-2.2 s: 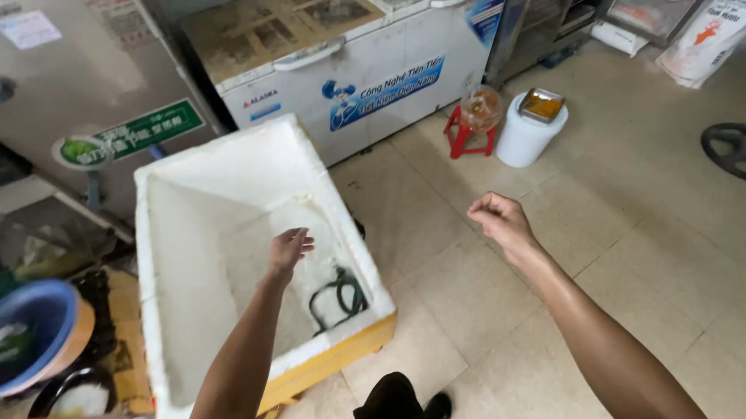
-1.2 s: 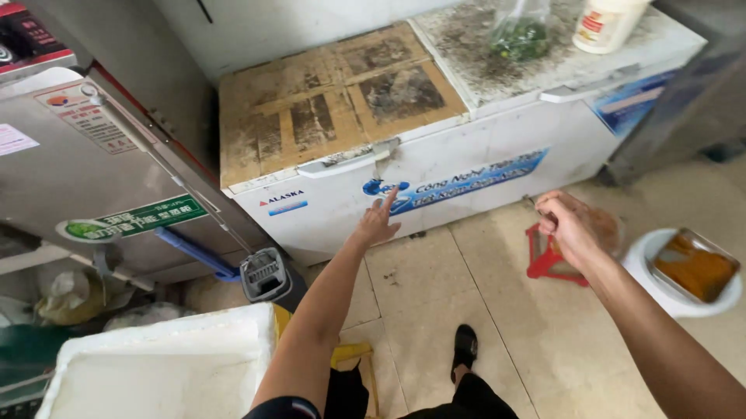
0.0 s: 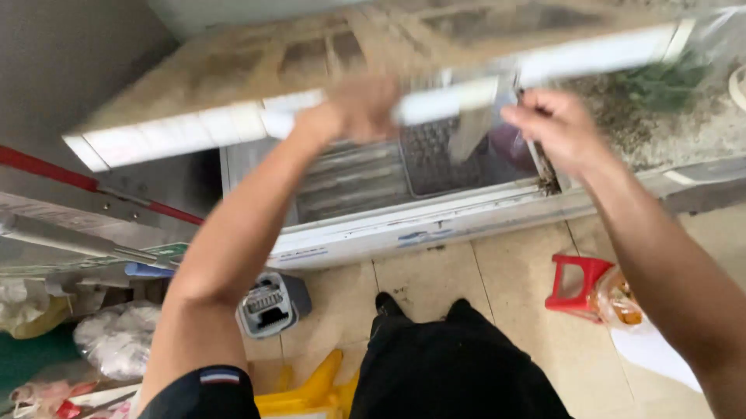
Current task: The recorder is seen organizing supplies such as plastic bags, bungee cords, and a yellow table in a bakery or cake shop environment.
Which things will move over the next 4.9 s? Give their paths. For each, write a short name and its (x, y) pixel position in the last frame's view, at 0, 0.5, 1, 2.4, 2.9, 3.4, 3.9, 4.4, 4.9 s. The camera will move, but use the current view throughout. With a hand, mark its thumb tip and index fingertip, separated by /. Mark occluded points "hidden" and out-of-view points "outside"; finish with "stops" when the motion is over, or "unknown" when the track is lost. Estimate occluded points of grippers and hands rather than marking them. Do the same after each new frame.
cardboard-covered freezer lid: (350, 64) (285, 43) (189, 13) (378, 130) stops
plastic bag of green limes: (664, 79) (664, 79) (664, 79) (664, 79) (691, 67) (552, 141) (407, 171) (385, 182) (378, 176)
right hand: (508, 113)/(521, 126) (497, 113)/(502, 111) (596, 76)/(606, 76) outside outside (558, 57)/(554, 60) (402, 109)/(400, 108) (334, 150)/(331, 154) (343, 148)/(334, 146)

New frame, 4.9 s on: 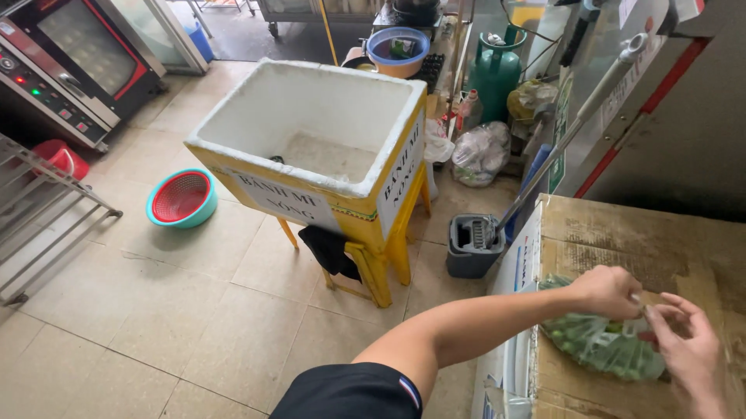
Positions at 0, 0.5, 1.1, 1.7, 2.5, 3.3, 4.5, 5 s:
plastic bag of green limes: (600, 338) (599, 358) (590, 353) (572, 358) (560, 318) hidden hidden hidden
left hand: (638, 310)/(637, 309) (684, 321)/(661, 329) (636, 315)/(637, 311) (632, 346)/(623, 333) (298, 189)/(310, 194) (201, 236)/(214, 238) (260, 140)/(269, 161) (257, 141)/(257, 155)
right hand: (649, 310)/(654, 305) (703, 332)/(688, 331) (684, 358)/(677, 359) (610, 332)/(608, 330) (492, 215)/(498, 203) (323, 248)/(330, 230) (314, 180)/(320, 160) (333, 168)/(339, 168)

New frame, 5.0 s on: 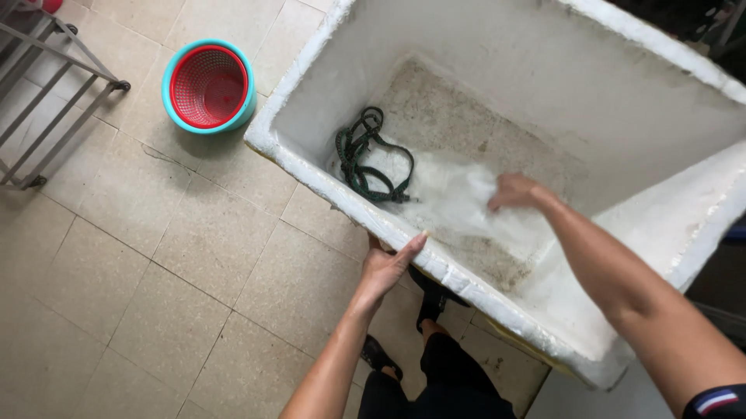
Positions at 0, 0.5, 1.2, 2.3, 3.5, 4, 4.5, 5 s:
crumpled clear plastic bag: (455, 198) (566, 144) (376, 53) (271, 49) outside outside outside outside
thin white wire: hidden hidden (496, 126) (490, 161) outside outside outside outside
left hand: (421, 237)/(399, 222) (389, 191)/(376, 192) (393, 93)/(364, 42) (288, 86)/(310, 77) outside outside outside outside
right hand: (493, 209)/(500, 204) (564, 159)/(572, 140) (530, 127)/(542, 109) (524, 158)/(524, 160) outside outside outside outside

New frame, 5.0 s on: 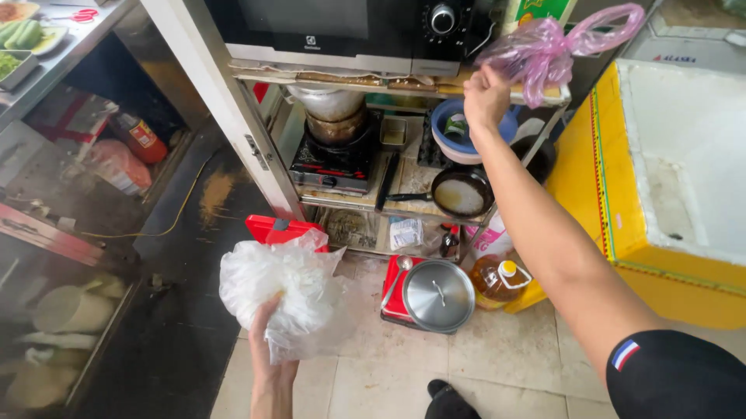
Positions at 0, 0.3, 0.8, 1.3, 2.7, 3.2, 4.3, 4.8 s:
crumpled clear plastic bag: (286, 291) (235, 267) (117, 208) (62, 160) (124, 120) hidden hidden hidden
left hand: (273, 302)/(283, 284) (203, 271)/(227, 253) (79, 213)/(73, 223) (50, 159)/(63, 151) (113, 110)/(108, 120) (107, 121)/(118, 124) outside outside
right hand: (471, 77)/(475, 67) (305, 205)/(321, 180) (128, 216)/(134, 195) (65, 155)/(69, 139) (141, 130)/(144, 125) (128, 109)/(128, 110) outside unknown

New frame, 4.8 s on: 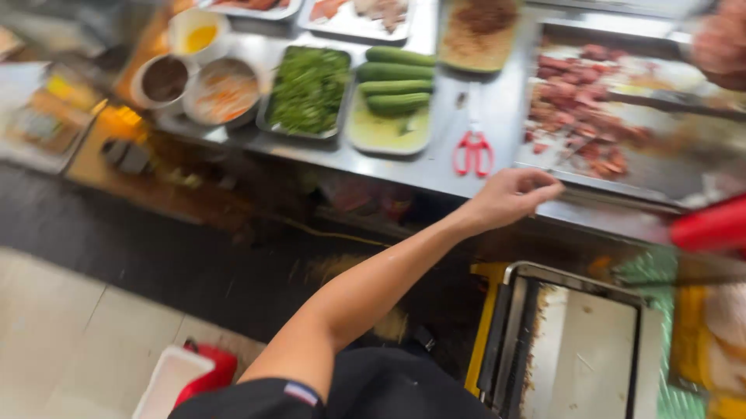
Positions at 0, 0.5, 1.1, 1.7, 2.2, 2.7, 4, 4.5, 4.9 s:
left hand: (556, 192)/(558, 191) (227, 147)/(259, 153) outside outside outside outside outside outside outside

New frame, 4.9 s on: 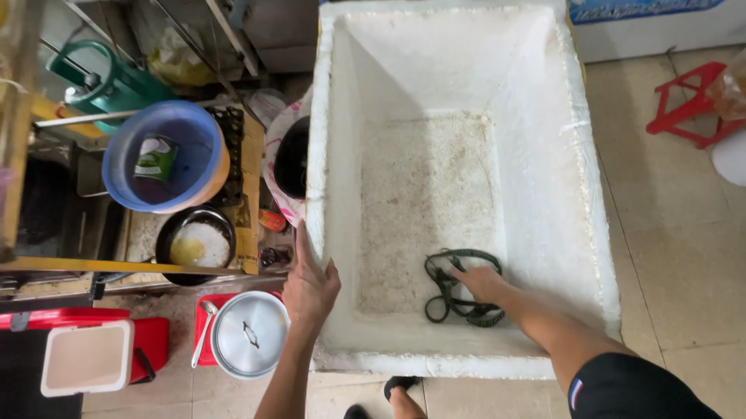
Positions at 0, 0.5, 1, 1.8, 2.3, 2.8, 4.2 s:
green bungee cord with hooks: (464, 287) (491, 241) (732, 348) outside outside outside outside
left hand: (333, 265)/(293, 222) (333, 274)/(294, 229) (580, 369)/(498, 247) outside outside outside outside
right hand: (476, 292)/(451, 268) (502, 231)/(492, 201) outside outside outside outside outside

